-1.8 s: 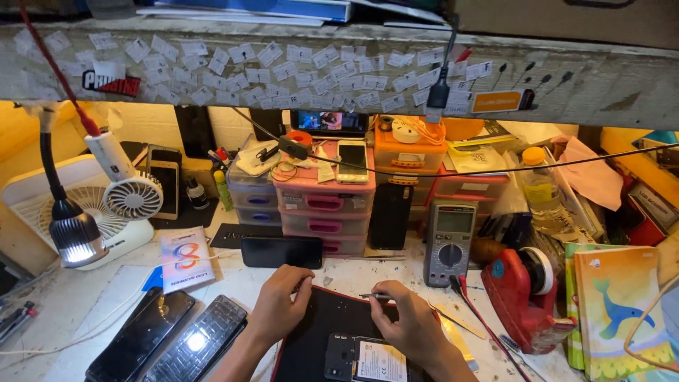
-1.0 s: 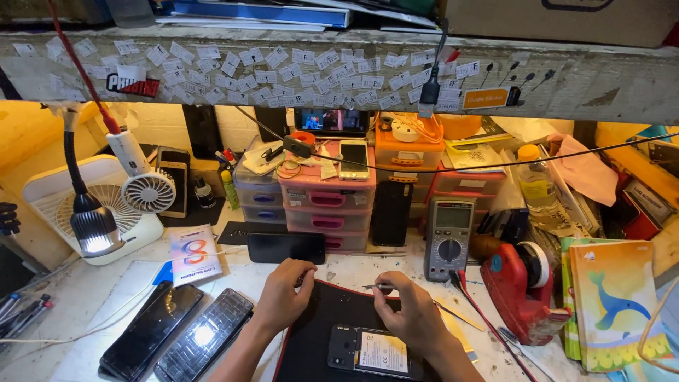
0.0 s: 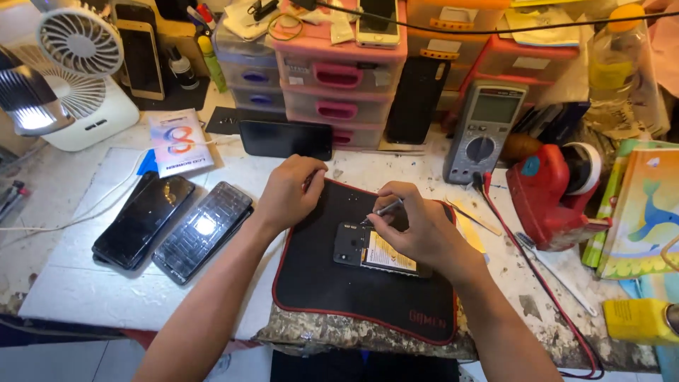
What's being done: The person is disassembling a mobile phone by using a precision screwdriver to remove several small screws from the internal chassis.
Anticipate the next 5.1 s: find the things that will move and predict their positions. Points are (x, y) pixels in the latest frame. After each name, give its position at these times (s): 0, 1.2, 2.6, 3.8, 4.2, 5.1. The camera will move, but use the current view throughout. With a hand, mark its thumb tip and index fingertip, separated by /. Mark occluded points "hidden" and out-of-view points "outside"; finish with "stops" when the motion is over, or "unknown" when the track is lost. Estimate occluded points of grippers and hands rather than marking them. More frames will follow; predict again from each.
silver precision screwdriver: (386, 209) (363, 238) (361, 217) (355, 220) (340, 221) (342, 211)
left hand: (325, 172)/(326, 171) (326, 172)/(327, 170) (303, 156)/(306, 155) (311, 168)/(311, 169) (312, 170)/(312, 171) (313, 182)/(316, 178)
right hand: (374, 218)/(384, 192) (357, 251)/(351, 228) (357, 228)/(352, 204) (349, 228)/(343, 206) (327, 222)/(331, 203) (337, 219)/(335, 200)

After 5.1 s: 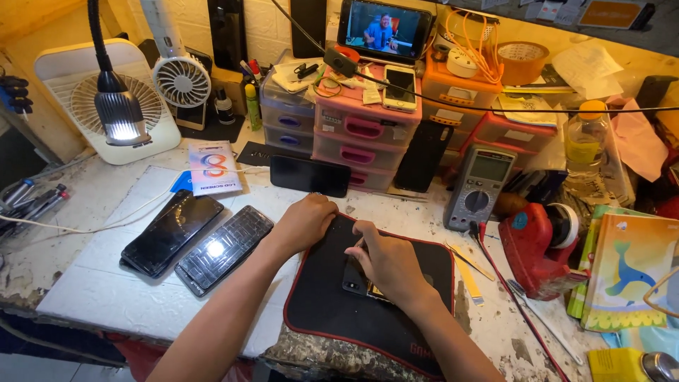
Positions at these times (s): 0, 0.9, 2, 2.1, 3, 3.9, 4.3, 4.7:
silver precision screwdriver: (359, 243) (375, 227) (387, 219) (390, 218) (396, 219) (391, 235) (373, 268) (367, 267)
left hand: (332, 216)/(334, 213) (337, 211)/(336, 211) (355, 227)/(355, 222) (355, 226)/(356, 222) (358, 223)/(362, 223) (356, 217)/(359, 196) (340, 204)/(343, 187) (342, 205)/(344, 198)
right hand: (353, 250)/(354, 233) (365, 237)/(372, 220) (378, 222)/(393, 211) (379, 222)/(394, 210) (388, 218)/(409, 205) (380, 237)/(399, 217) (363, 271)/(363, 253) (358, 275)/(354, 253)

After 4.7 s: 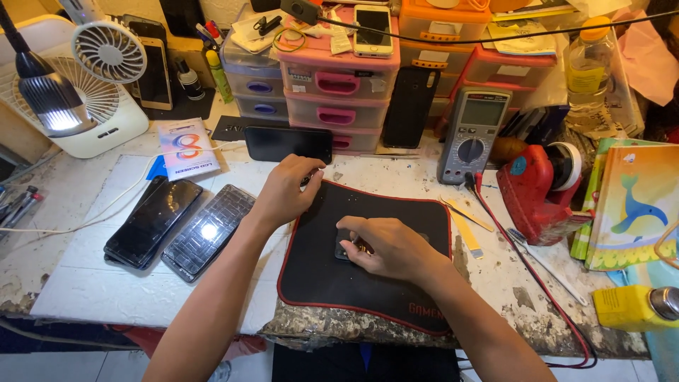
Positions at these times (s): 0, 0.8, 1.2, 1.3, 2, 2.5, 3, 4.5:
silver precision screwdriver: (353, 236) (341, 244) (350, 237) (343, 243) hidden hidden hidden (364, 188)
left hand: (322, 173)/(324, 166) (322, 174)/(324, 168) (324, 176)/(325, 171) (325, 176)/(326, 173) (320, 179)/(322, 177) (336, 174)/(340, 170) (325, 176)/(325, 178) (305, 176)/(320, 187)
right hand: (346, 244)/(338, 223) (342, 255)/(325, 234) (341, 253)/(334, 225) (340, 253)/(326, 229) (337, 258)/(336, 228) unknown

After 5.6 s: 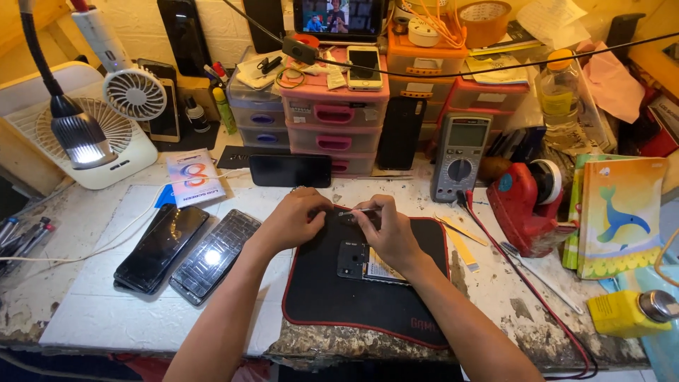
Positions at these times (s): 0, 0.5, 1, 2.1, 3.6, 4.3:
silver precision screwdriver: (363, 211) (365, 211) (376, 206) (382, 203) (361, 243) (377, 227)
left hand: (320, 213)/(332, 207) (338, 220)/(341, 215) (339, 215)/(342, 213) (345, 217)/(345, 214) (321, 190)/(317, 217) (324, 197)/(320, 208)
right hand: (355, 217)/(365, 208) (360, 216)/(372, 205) (366, 208)/(381, 200) (375, 204)/(396, 187) (351, 249)/(347, 231) (370, 232)/(373, 211)

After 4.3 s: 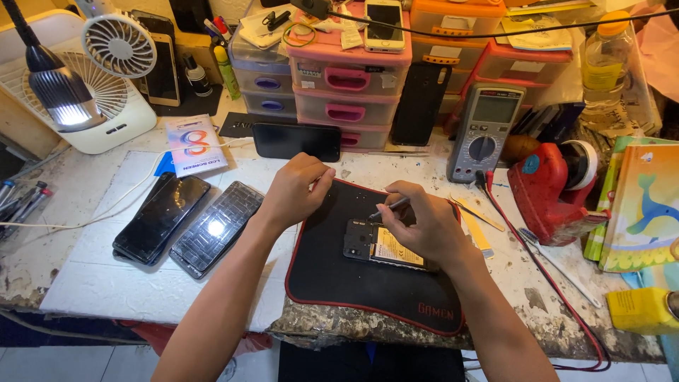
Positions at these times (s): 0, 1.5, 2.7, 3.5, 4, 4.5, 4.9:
silver precision screwdriver: (390, 207) (379, 216) (367, 225) (367, 223) (357, 233) (355, 232) hidden
left hand: (333, 172)/(329, 183) (317, 160)/(321, 161) (317, 160)/(321, 161) (320, 161)/(322, 162) (320, 161)/(322, 162) stops
right hand: (381, 212)/(387, 189) (370, 222)/(370, 202) (358, 230)/(355, 211) (357, 231)/(354, 212) (349, 238)/(346, 222) (346, 238)/(342, 222) (335, 244)/(325, 217)

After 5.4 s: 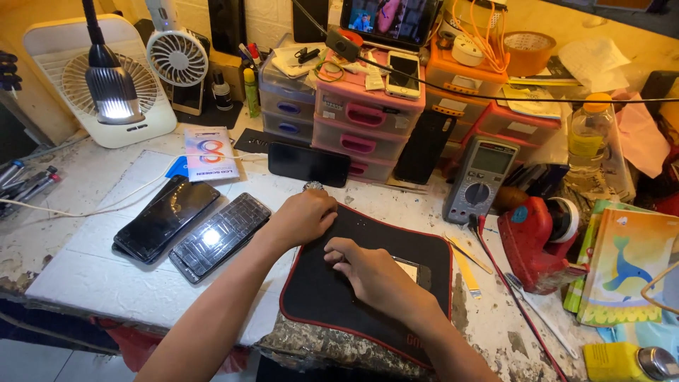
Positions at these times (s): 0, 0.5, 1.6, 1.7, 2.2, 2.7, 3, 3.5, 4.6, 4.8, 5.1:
silver precision screwdriver: hidden hidden (347, 254) (346, 254) (348, 253) (348, 253) (348, 253) (349, 252) (387, 232) (391, 229) (395, 227)
left hand: (334, 214)/(331, 213) (331, 215)/(329, 215) (331, 218)/(333, 216) (330, 218)/(333, 216) (330, 218)/(330, 219) (331, 220)/(330, 219) (331, 219)/(329, 219) (331, 219)/(328, 220) (355, 233)/(362, 232) stops
right hand: (337, 267)/(330, 248) (332, 266)/(336, 245) (337, 266)/(340, 237) (336, 267)/(339, 238) (338, 266)/(340, 238) (339, 266)/(341, 238) (339, 266)/(341, 238) (338, 266)/(341, 239) (375, 239)/(391, 222) (379, 238)/(394, 220) (382, 235)/(398, 216)

